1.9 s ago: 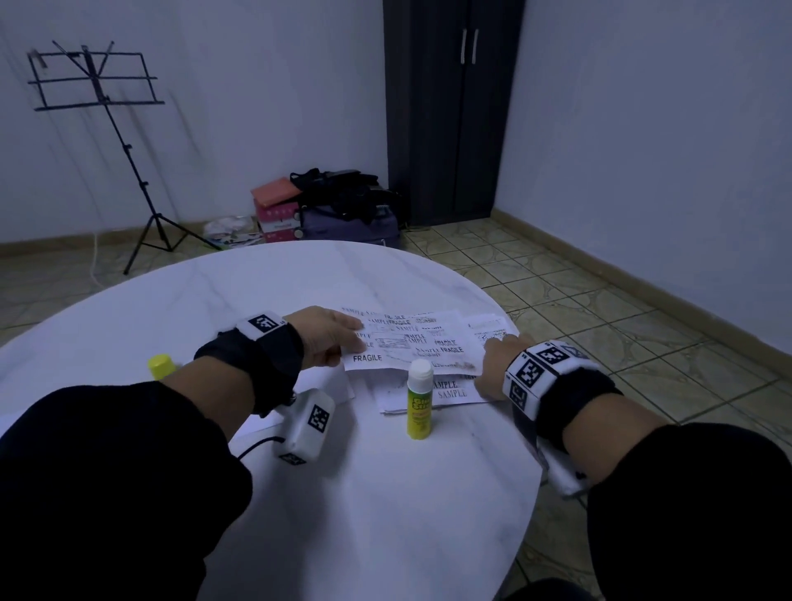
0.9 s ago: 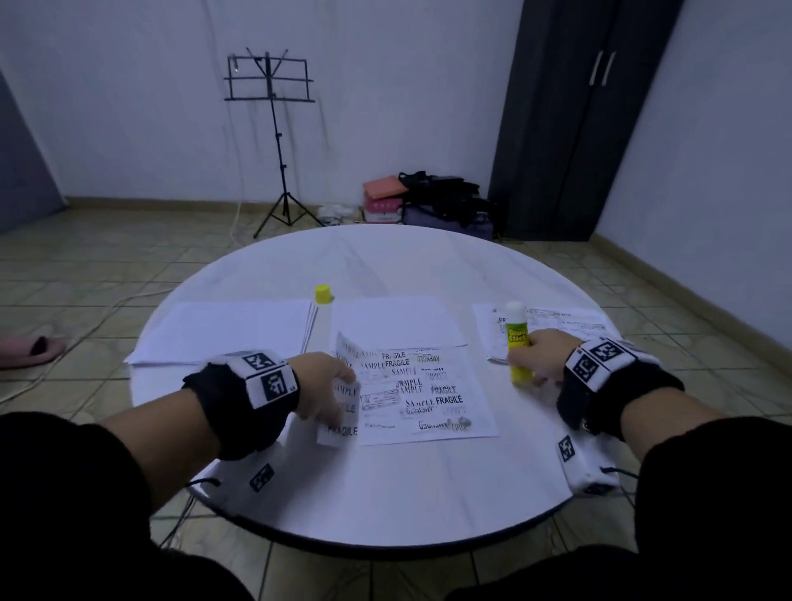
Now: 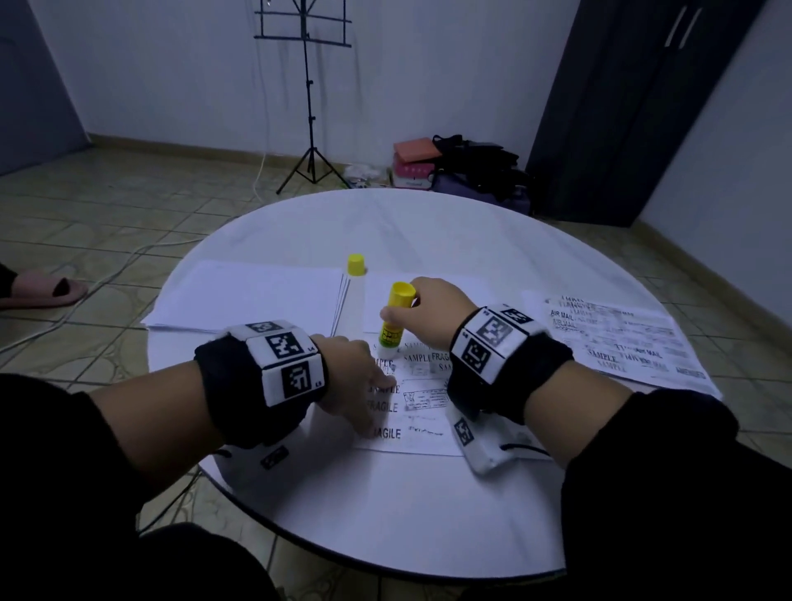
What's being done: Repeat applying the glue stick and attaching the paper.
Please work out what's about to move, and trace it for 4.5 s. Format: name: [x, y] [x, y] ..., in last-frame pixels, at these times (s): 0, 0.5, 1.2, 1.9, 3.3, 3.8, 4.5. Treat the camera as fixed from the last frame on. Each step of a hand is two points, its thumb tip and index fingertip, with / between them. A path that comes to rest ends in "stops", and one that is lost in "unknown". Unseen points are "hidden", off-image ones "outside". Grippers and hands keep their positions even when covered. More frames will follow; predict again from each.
yellow glue stick: [395, 318] [509, 325] [390, 384] [549, 345] [597, 363] [605, 349] [605, 349]
sheet stamped FRAGILE and SAMPLE: [431, 397] [444, 393] [430, 417] [437, 386] [436, 387] [437, 388] [426, 429]
left hand: [382, 429]/[398, 374] [370, 438]/[386, 364] [373, 457]/[367, 367] [368, 443]/[408, 361] [363, 443]/[396, 364] [361, 440]/[390, 360] [247, 299]/[244, 264]
right hand: [383, 306]/[406, 310] [496, 316]/[516, 319] [375, 377]/[403, 380] [534, 337]/[551, 345] [579, 389]/[585, 362] [544, 419]/[580, 422] [339, 302]/[363, 283]

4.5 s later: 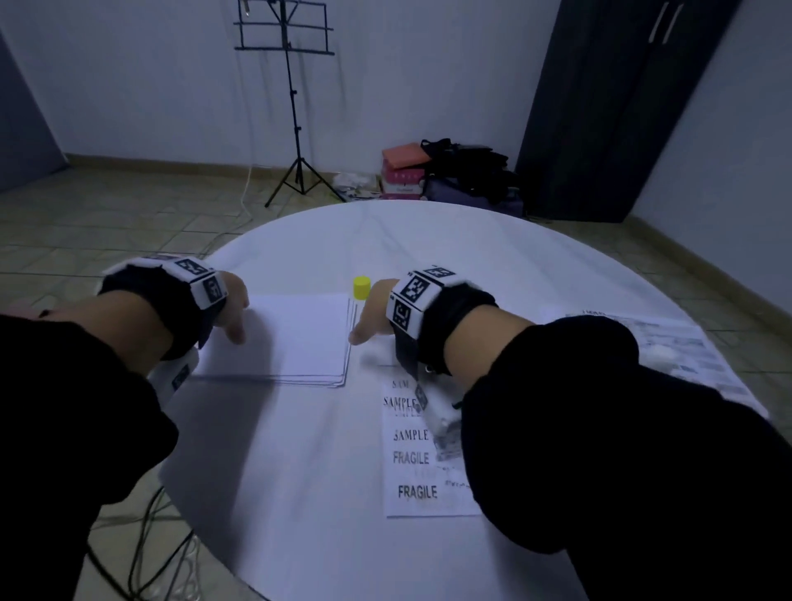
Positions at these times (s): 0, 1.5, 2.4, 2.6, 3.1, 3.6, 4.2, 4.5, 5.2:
blank white sheet: [278, 335] [287, 293] [531, 458] [520, 462] [508, 458] [506, 460] [516, 467] [526, 468] [525, 465]
left hand: [247, 334]/[241, 295] [245, 315]/[230, 286] [408, 464]/[420, 433] [403, 467]/[413, 446] [409, 477]/[413, 454] stops
right hand: [350, 335]/[373, 310] [347, 310]/[350, 303] [573, 482]/[599, 471] [574, 485]/[587, 475] [584, 487]/[584, 466] [584, 486]/[583, 467] [584, 486]/[609, 464] [589, 484]/[620, 463] [590, 486]/[621, 468]

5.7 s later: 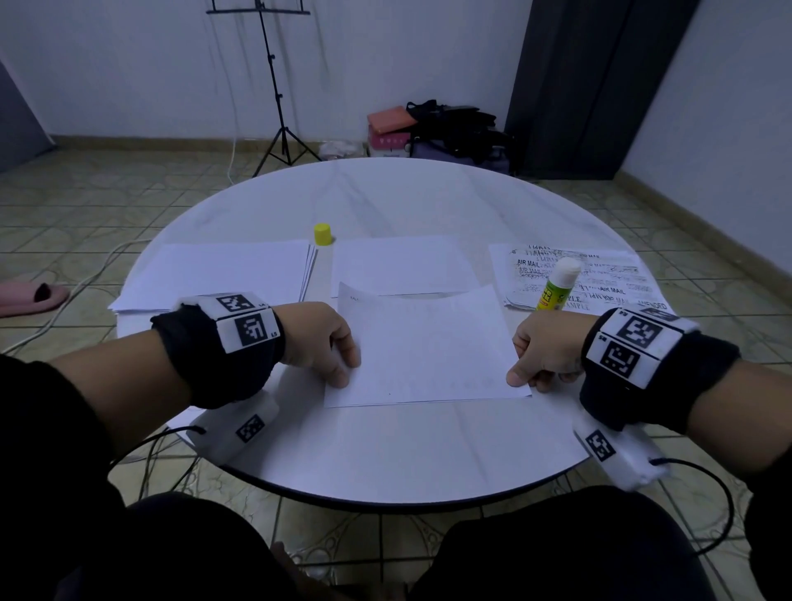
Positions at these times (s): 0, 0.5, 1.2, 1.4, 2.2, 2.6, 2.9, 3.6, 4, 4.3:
blank white sheet: [424, 347] [425, 347] [424, 348] [424, 349] [440, 348] [413, 350] [392, 318] [417, 353] stops
left hand: [347, 382]/[356, 364] [347, 380]/[357, 362] [347, 381]/[355, 362] [346, 385]/[344, 362] [417, 401]/[416, 327] [341, 404]/[351, 321] [338, 411]/[348, 331] [327, 409]/[349, 319] [325, 406]/[355, 300] [353, 372]/[351, 289]
right hand: [509, 384]/[530, 361] [509, 384]/[530, 364] [506, 378]/[518, 353] [507, 380]/[490, 335] [514, 380]/[494, 332] [506, 382]/[473, 341] [363, 392]/[334, 357] [502, 407]/[479, 337] [510, 419]/[471, 323] [515, 416]/[474, 322]

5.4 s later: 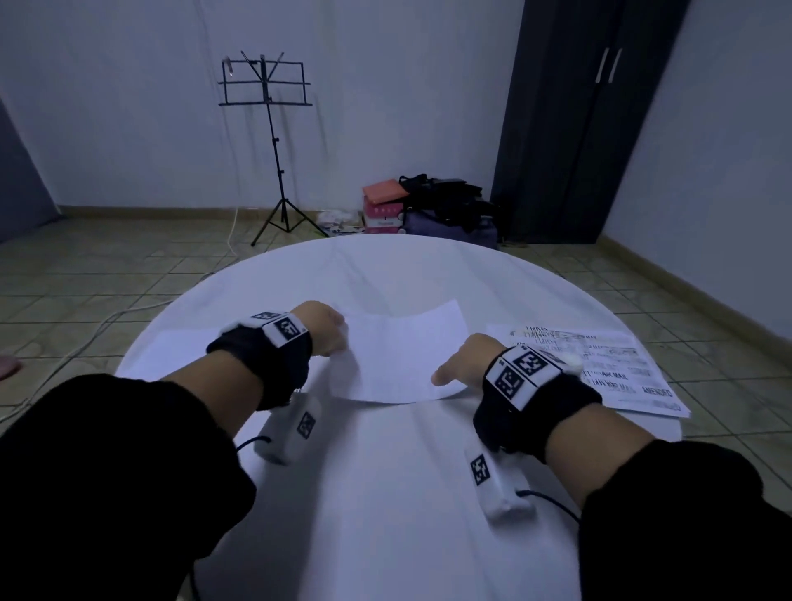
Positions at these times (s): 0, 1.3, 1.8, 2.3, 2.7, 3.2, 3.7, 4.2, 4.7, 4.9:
blank white sheet: [396, 356] [434, 312] stops
sheet stamped SAMPLE and AMENDED: [594, 364] [594, 364] [594, 364] [594, 364] [581, 357] [580, 354] [584, 351] [587, 343] stops
left hand: [344, 345]/[341, 326] [468, 394]/[452, 357] [522, 356]/[495, 330] [518, 373]/[508, 305] [514, 355]/[518, 339] [521, 348]/[528, 336] [529, 360]/[537, 352] [541, 352]/[543, 351] [542, 348]/[550, 349] [542, 346]/[550, 346]
right hand: [434, 378]/[460, 366] [490, 445]/[501, 449] [604, 394]/[603, 398] [598, 382]/[597, 381] [596, 383]/[612, 378] [602, 392]/[616, 385] [583, 400]/[598, 387] [558, 361]/[587, 379] [556, 374]/[584, 382] [557, 370]/[587, 377]

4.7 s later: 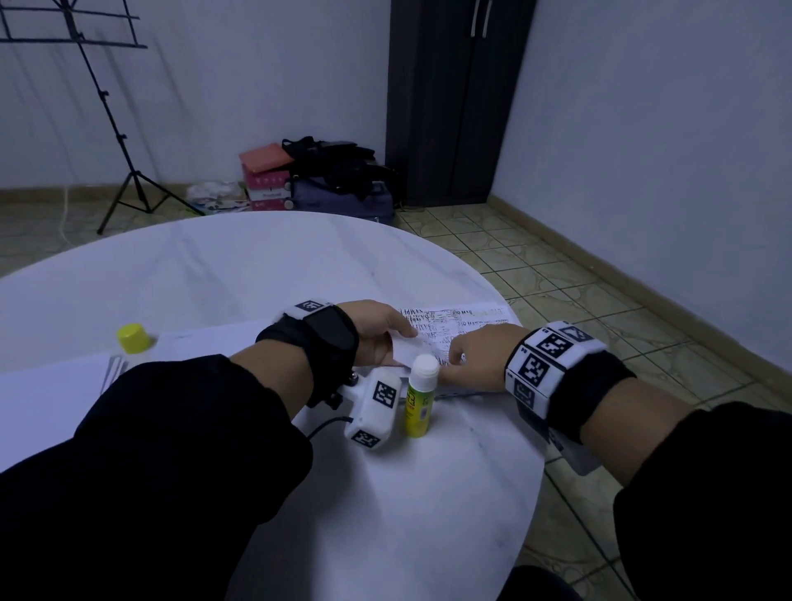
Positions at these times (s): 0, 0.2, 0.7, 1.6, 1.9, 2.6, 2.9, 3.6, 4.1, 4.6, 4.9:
yellow glue stick: [420, 395] [420, 395] [420, 395] [420, 395] [420, 395] [420, 395] [420, 395] [409, 407] [209, 413] [141, 423] [133, 443]
sheet stamped SAMPLE and AMENDED: [449, 330] [451, 329] [452, 329] [452, 323] [449, 321] [453, 322] [387, 315] [274, 522] [240, 538] [221, 544] [218, 545]
left hand: [410, 340]/[420, 339] [410, 338]/[416, 338] [402, 344]/[421, 343] [399, 332]/[406, 326] [402, 330]/[403, 334] [384, 332]/[394, 308] [334, 320]/[339, 289] [179, 531]/[197, 472] [184, 578]/[191, 513] outside/[184, 523] outside/[179, 536]
right hand: [422, 371]/[456, 369] [423, 366]/[460, 362] [453, 370]/[465, 362] [505, 319]/[532, 307] [474, 350]/[479, 365] [489, 378]/[488, 362] [484, 386]/[485, 358] [398, 392]/[404, 396] [215, 420]/[230, 381] [133, 425]/[177, 390] [135, 445]/[167, 406]

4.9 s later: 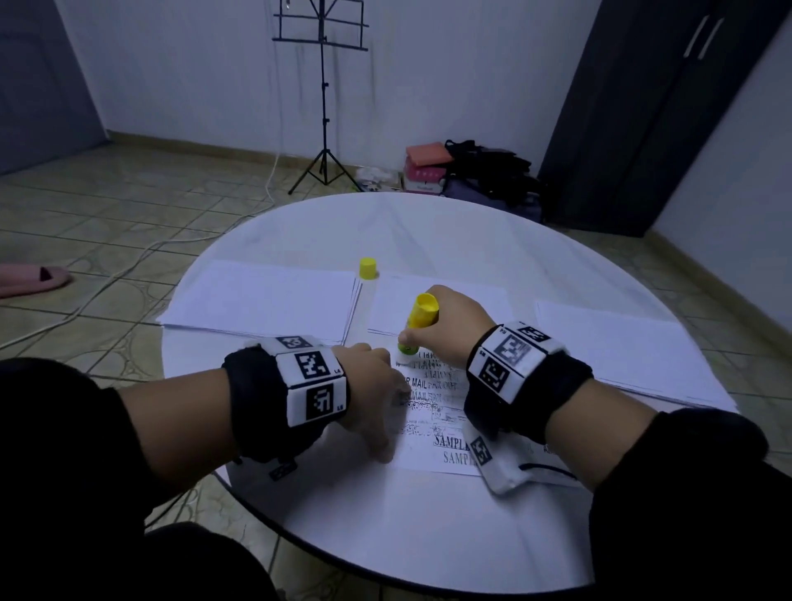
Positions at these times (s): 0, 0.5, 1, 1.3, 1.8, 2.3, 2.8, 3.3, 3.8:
yellow glue stick: [417, 326] [551, 347] [411, 353] [415, 400] [557, 431] [559, 351] [597, 422] [615, 377] [611, 378]
sheet stamped SAMPLE and AMENDED: [453, 414] [477, 410] [441, 415] [457, 436] [474, 409] [480, 410] stops
left hand: [394, 458]/[404, 406] [393, 458]/[400, 376] [399, 469]/[403, 360] [392, 468]/[400, 380] [391, 473]/[400, 369] [393, 471]/[433, 372] [394, 472]/[431, 374] [391, 473]/[431, 372] [388, 476]/[425, 381]
right hand: [399, 332]/[419, 314] [533, 351]/[552, 341] [390, 361]/[401, 364] [396, 411]/[423, 412] [537, 447]/[539, 445] [535, 350]/[551, 372] [579, 429]/[585, 431] [606, 379]/[597, 368] [591, 397]/[602, 374]

